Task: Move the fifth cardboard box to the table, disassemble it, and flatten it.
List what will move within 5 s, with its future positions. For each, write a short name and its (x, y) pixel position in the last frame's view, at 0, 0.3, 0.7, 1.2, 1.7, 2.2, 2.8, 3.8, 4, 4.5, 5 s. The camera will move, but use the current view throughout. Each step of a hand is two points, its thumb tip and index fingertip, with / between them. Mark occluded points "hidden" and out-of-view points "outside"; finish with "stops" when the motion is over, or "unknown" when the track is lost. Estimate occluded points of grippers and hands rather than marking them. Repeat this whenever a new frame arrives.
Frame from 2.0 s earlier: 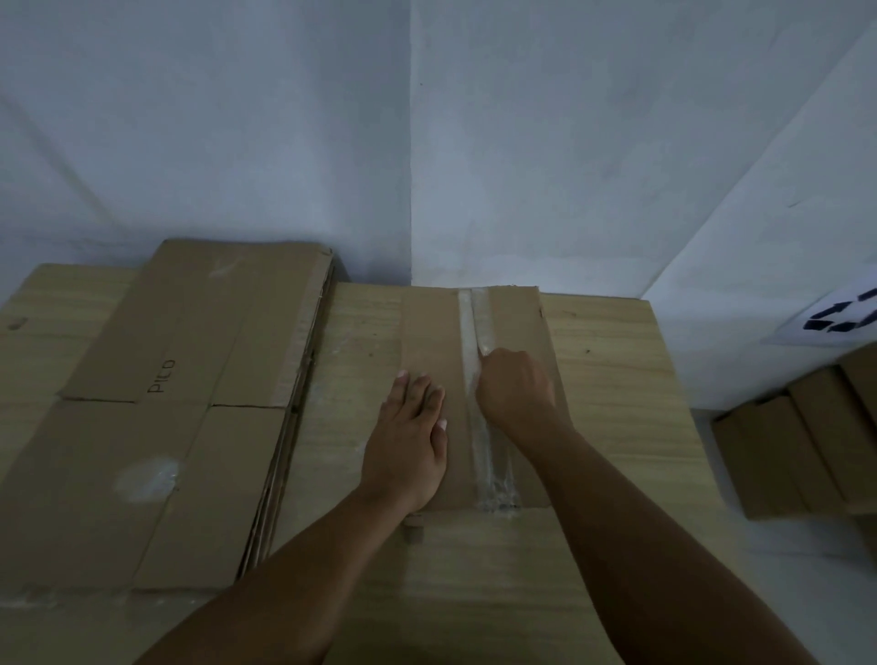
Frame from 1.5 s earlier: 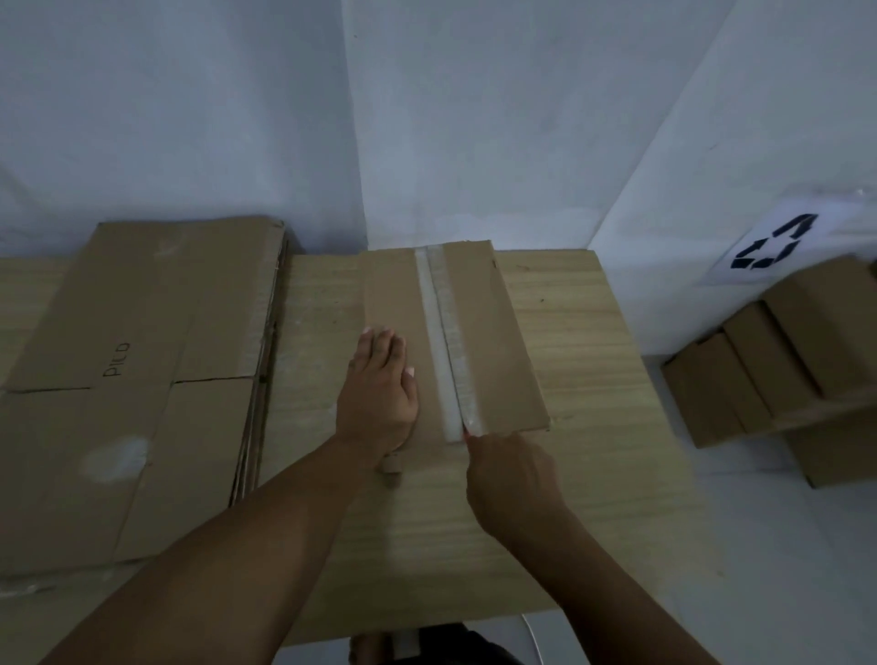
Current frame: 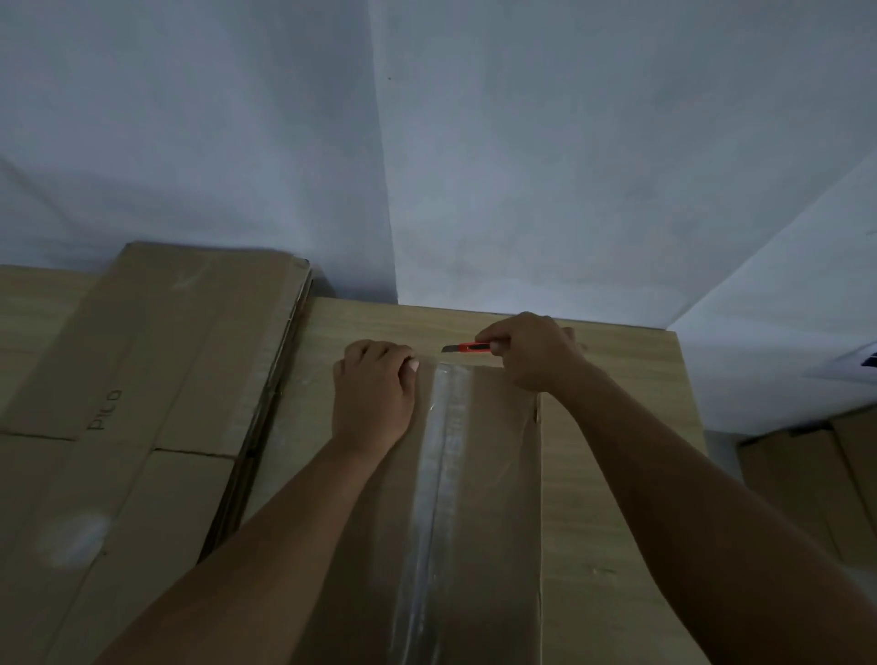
taped cardboard box with orange print inside: (438, 514) (437, 510) (437, 509) (438, 513) (436, 511) (433, 512) (429, 530) (430, 532) (431, 540) (434, 548) (460, 535)
orange-red utility knife: (476, 347) (462, 354) (462, 353) (461, 354) (455, 353) (506, 352) (582, 503) outside stops
left hand: (406, 362)/(407, 362) (400, 366)/(406, 368) (397, 365)/(403, 367) (399, 365)/(404, 367) (400, 365)/(406, 368) (399, 362)/(404, 367) (386, 429)/(385, 407) (379, 601)/(383, 542) (376, 599)/(383, 540) (375, 606)/(385, 541) (451, 646)/(406, 533)
right hand: (493, 335)/(473, 337) (479, 349)/(460, 350) (478, 341)/(457, 346) (482, 344)/(459, 348) (468, 336)/(446, 346) (524, 341)/(504, 349) (577, 514)/(582, 487) outside/(430, 640) outside/(486, 645) outside/(524, 637) outside/(571, 615)

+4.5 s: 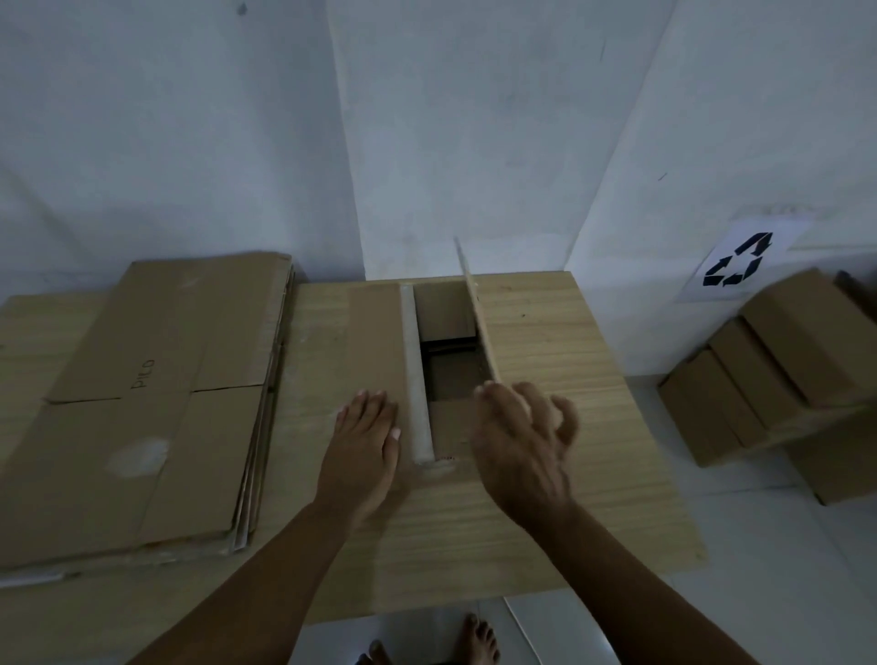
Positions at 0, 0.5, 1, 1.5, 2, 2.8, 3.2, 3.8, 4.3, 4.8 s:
taped cardboard box with orange print inside: (425, 373) (440, 370) (425, 365) (431, 365) (428, 371) (420, 414) (428, 406) (428, 393) (430, 398) (426, 385)
left hand: (392, 428)/(390, 403) (447, 437)/(405, 389) (286, 418)/(281, 401) (344, 421)/(327, 396) (350, 422)/(325, 397) (347, 427)/(324, 398) (366, 388)/(335, 351) (360, 384)/(336, 354) (358, 381)/(336, 350) (264, 425)/(267, 406)
right hand: (484, 431)/(488, 392) (477, 451)/(522, 412) (469, 441)/(505, 390) (427, 404)/(446, 370) (458, 405)/(465, 408) (416, 469)/(422, 422) (452, 357)/(441, 326) (470, 260)/(453, 237) (435, 317)/(444, 279) (371, 408)/(382, 364)

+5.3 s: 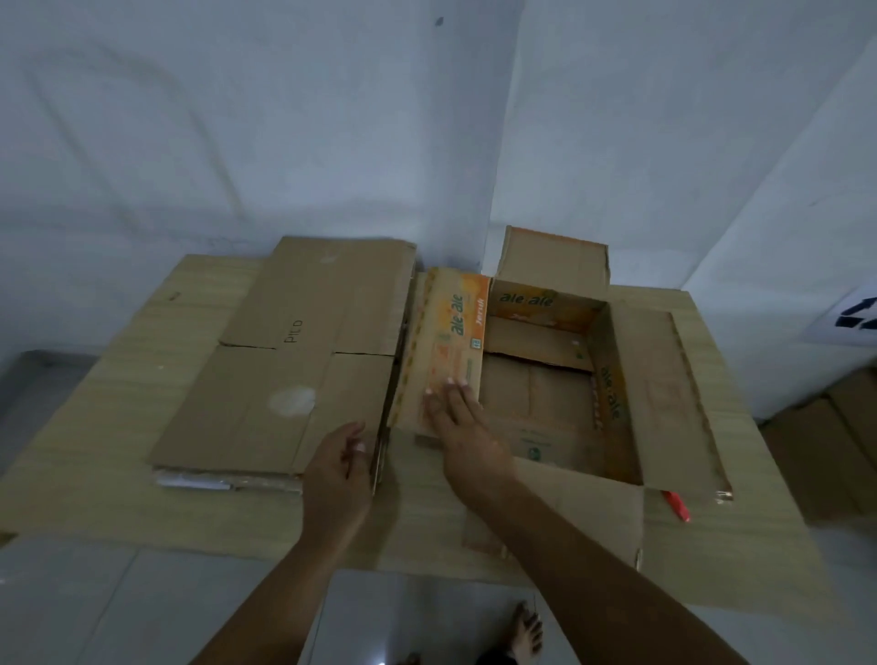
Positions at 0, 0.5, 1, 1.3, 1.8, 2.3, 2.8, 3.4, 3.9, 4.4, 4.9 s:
taped cardboard box with orange print inside: (545, 391) (505, 353) (563, 372) (561, 370) (544, 368) (578, 372) (576, 367) (574, 360) (571, 364) (554, 351) (541, 343)
left hand: (353, 448)/(360, 425) (465, 393)/(460, 367) (564, 407)/(549, 373) (536, 403)/(512, 361) (443, 382)/(466, 397) (595, 425)/(584, 392) (521, 374)/(520, 354) (473, 381)/(467, 390) (491, 370)/(475, 334) (525, 277)/(481, 250) (494, 241)/(463, 225)
right hand: (452, 434)/(432, 381) (535, 356)/(565, 331) (638, 401)/(725, 351) (587, 397)/(599, 358) (583, 395)/(593, 357) (706, 339)/(675, 325) (556, 378)/(578, 333) (549, 366)/(582, 319) (539, 366)/(543, 324) (546, 370)/(545, 330) (539, 376)/(549, 343)

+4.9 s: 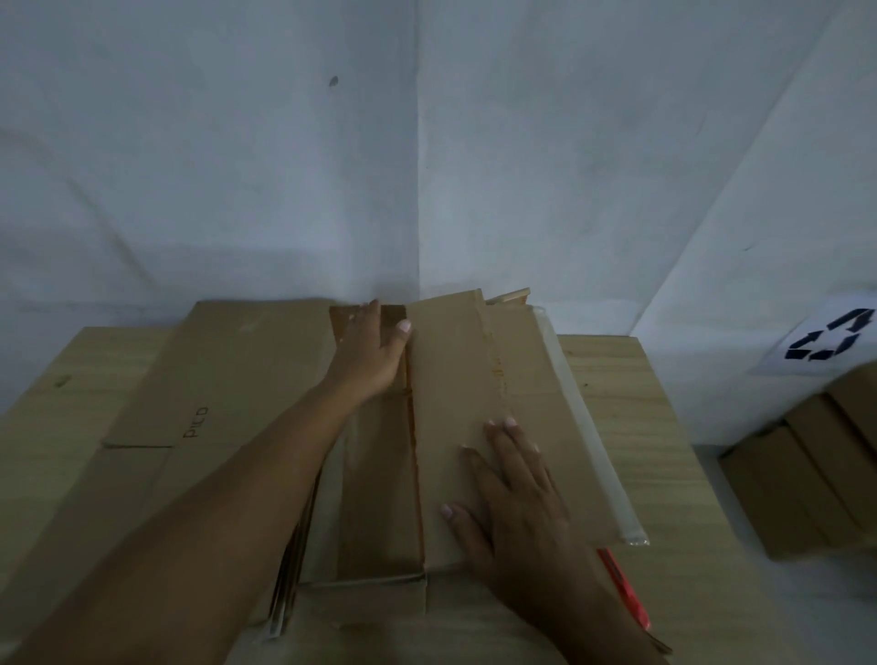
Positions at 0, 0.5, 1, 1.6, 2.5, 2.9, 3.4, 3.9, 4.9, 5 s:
taped cardboard box with orange print inside: (459, 446) (473, 470) (500, 540) (471, 547) (472, 605) (360, 600) (111, 564) (140, 483) (87, 447) (87, 447)
left hand: (405, 322)/(375, 300) (472, 516)/(435, 466) (405, 479)/(392, 479) (381, 521)/(358, 510) (348, 588)/(332, 540) (253, 550)/(246, 501) (62, 517)/(59, 467) (71, 488)/(73, 457) (140, 422)/(103, 385) (189, 419)/(177, 377)
right hand: (448, 505)/(464, 452) (462, 483)/(490, 400) (552, 510)/(534, 504) (528, 547)/(550, 502) (556, 570)/(573, 524) (503, 555)/(525, 506) (315, 504)/(348, 457) (282, 461)/(318, 431) (336, 458)/(364, 443) (362, 481)/(393, 468)

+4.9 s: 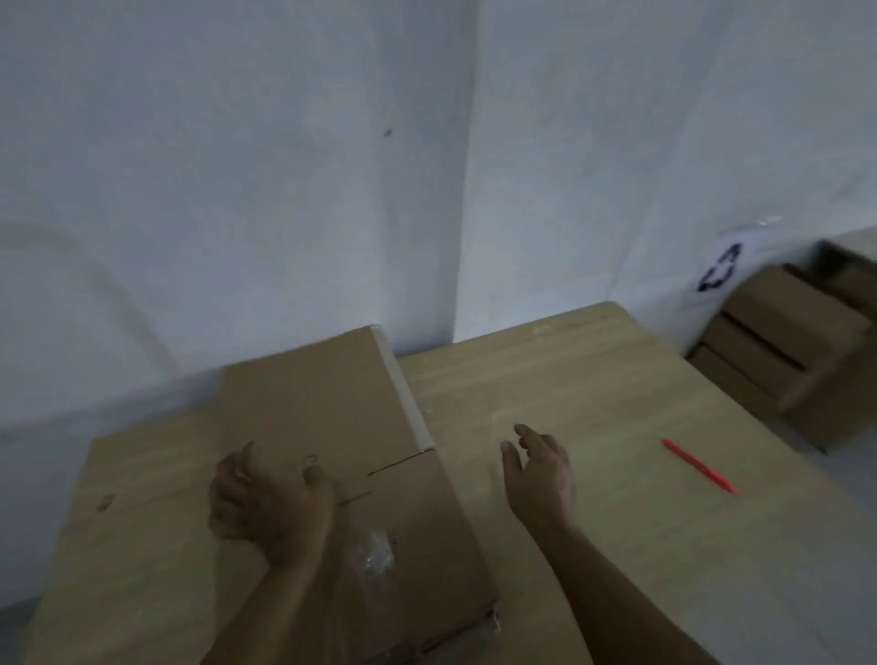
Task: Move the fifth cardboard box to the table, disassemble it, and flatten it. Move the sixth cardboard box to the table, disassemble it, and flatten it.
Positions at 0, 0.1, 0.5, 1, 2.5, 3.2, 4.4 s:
left hand: (314, 476)/(264, 452) (365, 456)/(339, 421) (625, 476)/(620, 445) outside/(841, 463) outside outside (849, 334)/(816, 323)
right hand: (506, 445)/(516, 428) (545, 452)/(556, 436) (738, 525)/(759, 511) outside outside outside (859, 331)/(844, 314)

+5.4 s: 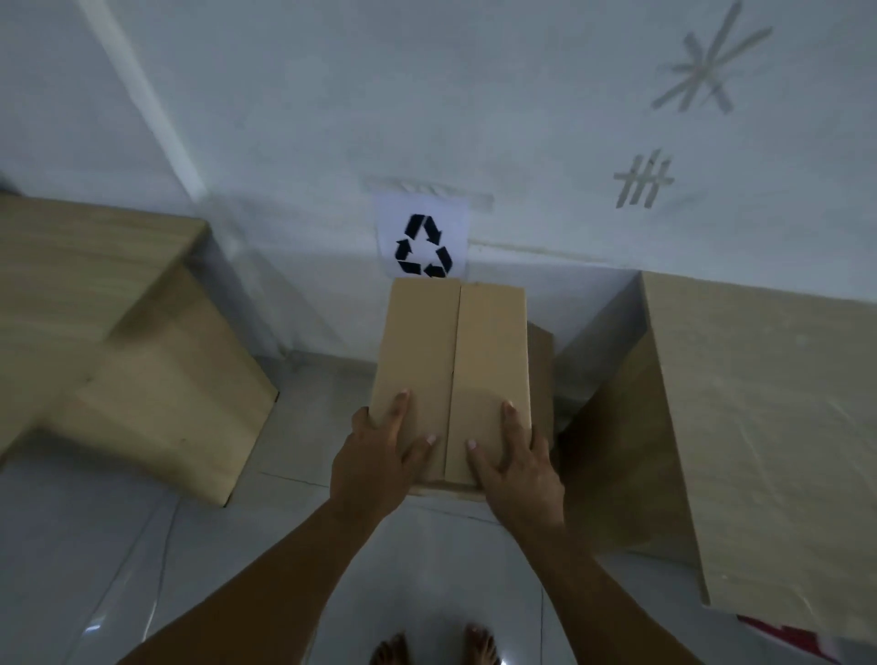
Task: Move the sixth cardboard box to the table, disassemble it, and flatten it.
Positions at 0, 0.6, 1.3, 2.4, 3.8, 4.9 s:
plain brown cardboard box marked PICO: (452, 384) (219, 454) outside outside outside outside
left hand: (431, 435)/(400, 387) (190, 540)/(123, 509) outside outside outside outside
right hand: (471, 444)/(510, 400) (250, 521)/(285, 442) outside outside outside outside

